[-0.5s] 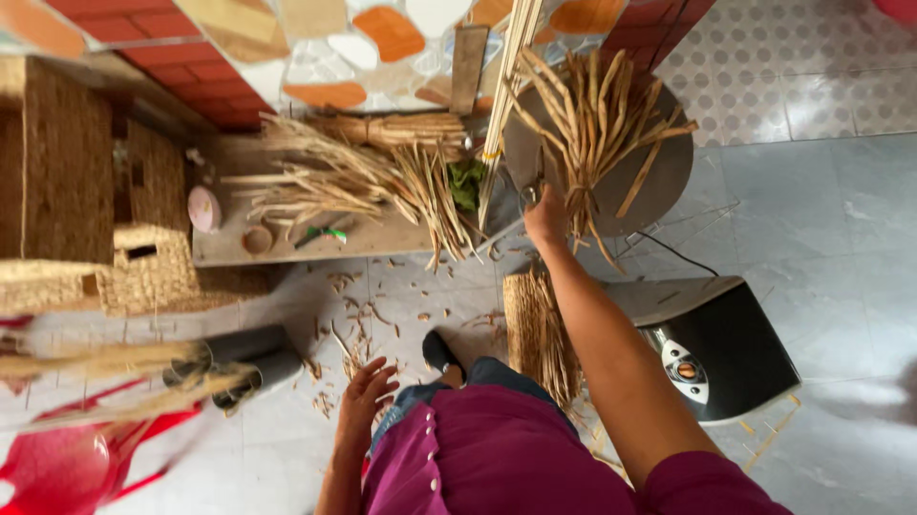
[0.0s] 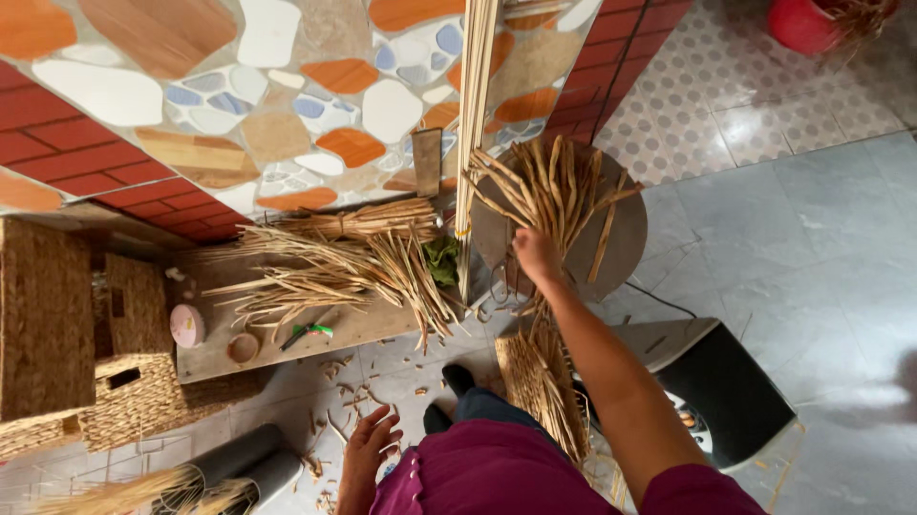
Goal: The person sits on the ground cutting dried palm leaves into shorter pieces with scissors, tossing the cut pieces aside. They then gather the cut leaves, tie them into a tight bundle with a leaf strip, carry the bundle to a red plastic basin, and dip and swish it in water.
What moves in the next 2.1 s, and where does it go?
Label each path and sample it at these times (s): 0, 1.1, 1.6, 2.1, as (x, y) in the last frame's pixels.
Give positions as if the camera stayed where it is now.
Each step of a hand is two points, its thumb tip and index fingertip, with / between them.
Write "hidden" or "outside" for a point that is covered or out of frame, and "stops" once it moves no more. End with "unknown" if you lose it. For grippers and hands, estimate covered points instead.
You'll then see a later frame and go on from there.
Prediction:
left hand: (385, 422)/(387, 407) (409, 369)/(405, 353) (407, 362)/(404, 347) (391, 377)/(387, 362)
right hand: (513, 238)/(518, 230) outside unknown

